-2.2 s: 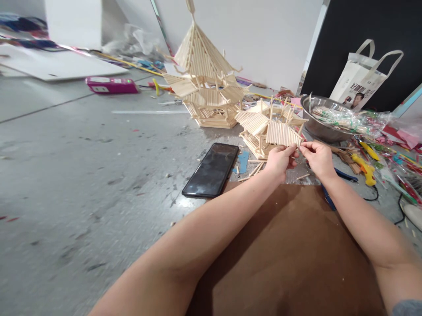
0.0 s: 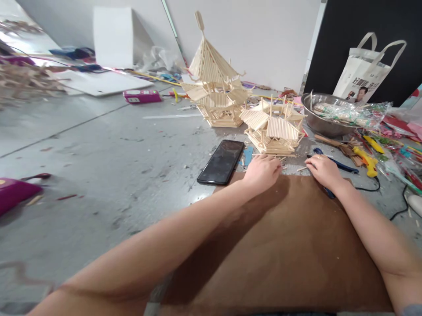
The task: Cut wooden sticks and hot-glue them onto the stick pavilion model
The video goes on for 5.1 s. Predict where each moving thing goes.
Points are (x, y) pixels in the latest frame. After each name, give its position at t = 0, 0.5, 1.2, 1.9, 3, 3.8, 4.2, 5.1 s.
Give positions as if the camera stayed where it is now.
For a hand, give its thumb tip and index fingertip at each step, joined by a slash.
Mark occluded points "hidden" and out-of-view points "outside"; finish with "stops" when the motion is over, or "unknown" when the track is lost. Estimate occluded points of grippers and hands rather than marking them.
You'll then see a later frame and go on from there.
long wooden stick: hidden hidden hidden (264, 146) (262, 150) (263, 149) (262, 147) (263, 136)
left hand: (281, 169)/(279, 171) (263, 163)/(266, 162) (267, 163)/(269, 165) (263, 154)/(265, 145) (264, 149)/(265, 142) (264, 149)/(265, 141) (264, 147)/(265, 140) (264, 141)/(266, 145)
right hand: (309, 164)/(304, 165) (307, 168)/(303, 167) (306, 170)/(303, 170) stops

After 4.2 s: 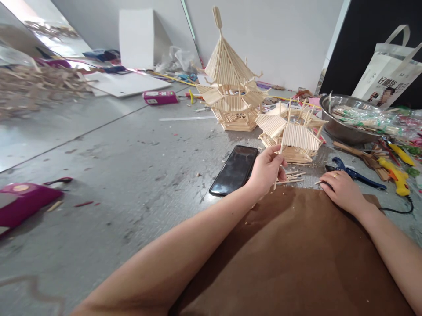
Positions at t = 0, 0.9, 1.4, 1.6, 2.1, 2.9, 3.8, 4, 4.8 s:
blue pipe cutter: (349, 173) (349, 173) (349, 173) (349, 173) (349, 173) (343, 179) (357, 147) (349, 145) (350, 164)
long wooden stick: (280, 156) (281, 144) (282, 144) (279, 156) (281, 156) (290, 144) (336, 159) (337, 154) (372, 182)
left hand: (282, 156)/(284, 148) (282, 149)/(285, 154) (281, 148)/(284, 156) (283, 148)/(286, 155) (284, 148)/(287, 154) (290, 151)/(291, 158) (335, 169)/(333, 177) (337, 161)/(333, 174) (353, 188)/(350, 192)
right hand: (323, 184)/(320, 182) (323, 184)/(321, 183) (323, 183)/(320, 183) (323, 184)/(320, 183) (322, 184)/(320, 183) (357, 173)/(360, 173) (368, 165)/(369, 161) (361, 157)/(360, 159) (349, 164)/(335, 169)

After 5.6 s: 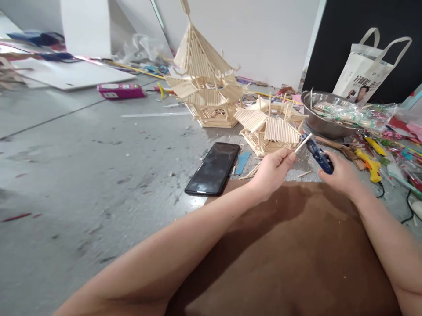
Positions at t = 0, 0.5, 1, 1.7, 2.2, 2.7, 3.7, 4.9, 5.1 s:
blue pipe cutter: (320, 156) (307, 164) (306, 165) (303, 166) (305, 167) (304, 165) (318, 156) (330, 170) (328, 173)
long wooden stick: (298, 148) (300, 154) (299, 154) (297, 153) (300, 155) (298, 152) (287, 138) (303, 164) (304, 168)
left hand: (295, 155)/(292, 167) (296, 161)/(293, 173) (295, 161)/(292, 173) (293, 161)/(294, 166) (296, 161)/(297, 170) (292, 162)/(291, 169) (287, 148)/(289, 157) (298, 169)/(298, 177) (297, 172)/(297, 181)
right hand: (320, 170)/(318, 155) (313, 180)/(308, 165) (312, 181)/(311, 173) (310, 181)/(309, 177) (310, 183)/(310, 177) (311, 181)/(311, 176) (324, 170)/(324, 149) (323, 165)/(333, 153) (323, 163)/(321, 148)

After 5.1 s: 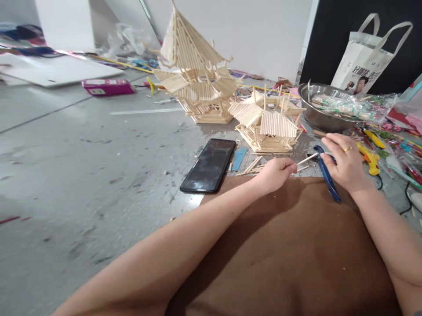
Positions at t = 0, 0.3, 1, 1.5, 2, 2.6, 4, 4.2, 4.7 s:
long wooden stick: (302, 162) (299, 168) (299, 171) (300, 175) (293, 156) (294, 160) (300, 167) stops
short cut wooden stick piece: hidden hidden hidden hidden (301, 173) (300, 169) (306, 163) stops
left hand: (295, 167)/(295, 176) (298, 170)/(293, 181) (297, 173)/(291, 178) (300, 180)/(292, 189) (294, 157)/(295, 165) (296, 163)/(294, 171) (299, 172)/(300, 179) (296, 171)/(300, 174) (294, 168)/(293, 179)
right hand: (321, 157)/(319, 142) (304, 171)/(302, 168) (303, 173)/(308, 178) (305, 180)/(312, 187) (304, 175)/(300, 180) (302, 173)/(300, 172) (305, 164)/(304, 166) (308, 161)/(308, 164) (310, 159)/(310, 164)

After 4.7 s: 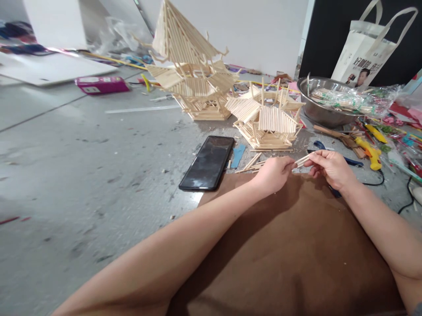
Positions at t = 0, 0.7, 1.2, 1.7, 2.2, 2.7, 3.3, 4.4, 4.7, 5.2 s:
blue pipe cutter: (328, 151) (327, 162) (340, 128) (332, 130) (335, 137) (304, 153) stops
long wooden stick: (300, 164) (295, 143) (299, 142) (304, 145) (301, 140) stops
short cut wooden stick piece: (304, 158) (304, 182) stops
left hand: (294, 164)/(293, 175) (287, 154)/(290, 159) (294, 152)/(295, 160) (300, 157)/(300, 166) (296, 153)/(299, 160) (290, 151)/(288, 165) (291, 151)/(290, 163) (294, 147)/(292, 157) stops
right hand: (310, 154)/(311, 160) (323, 170)/(333, 173) (341, 150)/(352, 157) (324, 161)/(315, 147) (324, 162)/(316, 148) (314, 170)/(308, 151) (313, 172)/(309, 159) (309, 173)/(306, 158) (310, 172)/(306, 156) (309, 173)/(307, 161)

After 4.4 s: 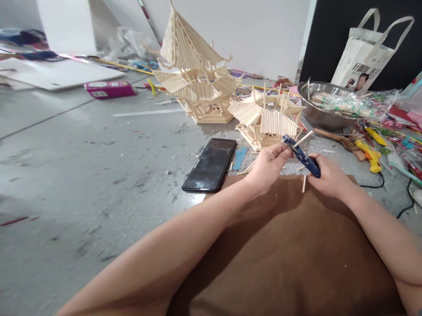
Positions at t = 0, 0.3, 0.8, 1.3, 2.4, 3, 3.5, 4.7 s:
right hand: (309, 175)/(306, 160) (310, 175)/(306, 158) (309, 175)/(307, 163) (308, 175)/(306, 163) (309, 176)/(305, 160) (308, 176)/(308, 169) (307, 176)/(305, 162) (309, 176)/(308, 169)

